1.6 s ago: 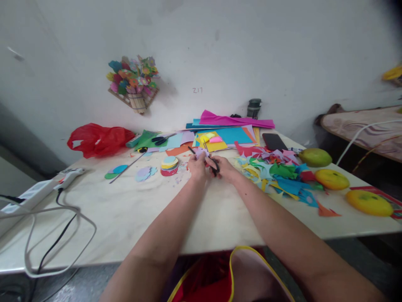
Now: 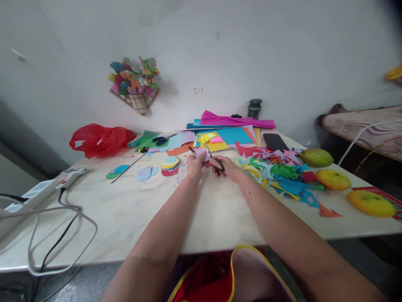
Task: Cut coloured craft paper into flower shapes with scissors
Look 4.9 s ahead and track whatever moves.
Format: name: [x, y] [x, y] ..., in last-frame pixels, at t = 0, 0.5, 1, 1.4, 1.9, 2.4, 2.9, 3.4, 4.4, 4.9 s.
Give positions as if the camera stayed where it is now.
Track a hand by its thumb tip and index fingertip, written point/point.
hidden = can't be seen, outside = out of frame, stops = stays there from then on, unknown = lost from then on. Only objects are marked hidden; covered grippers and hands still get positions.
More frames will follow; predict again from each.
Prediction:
right hand: [207, 160]/[210, 165] [207, 159]/[211, 165] [208, 160]/[210, 164] [208, 160]/[210, 165] [208, 162]/[210, 164] [209, 161]/[210, 163] [213, 162]/[216, 167] [214, 164]/[219, 168] [216, 164]/[220, 168] [215, 160]/[220, 168]

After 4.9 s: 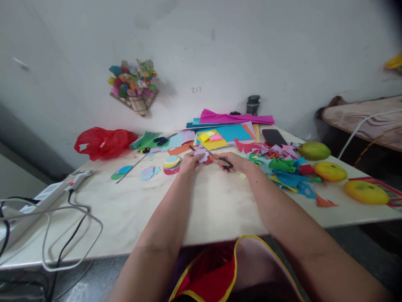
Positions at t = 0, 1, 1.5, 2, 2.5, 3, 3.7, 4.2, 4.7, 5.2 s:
right hand: [215, 158]/[219, 165] [212, 162]/[217, 164] [213, 162]/[218, 165] [211, 160]/[215, 164] [211, 159]/[212, 163] [209, 159]/[212, 163] [208, 160]/[210, 162] stops

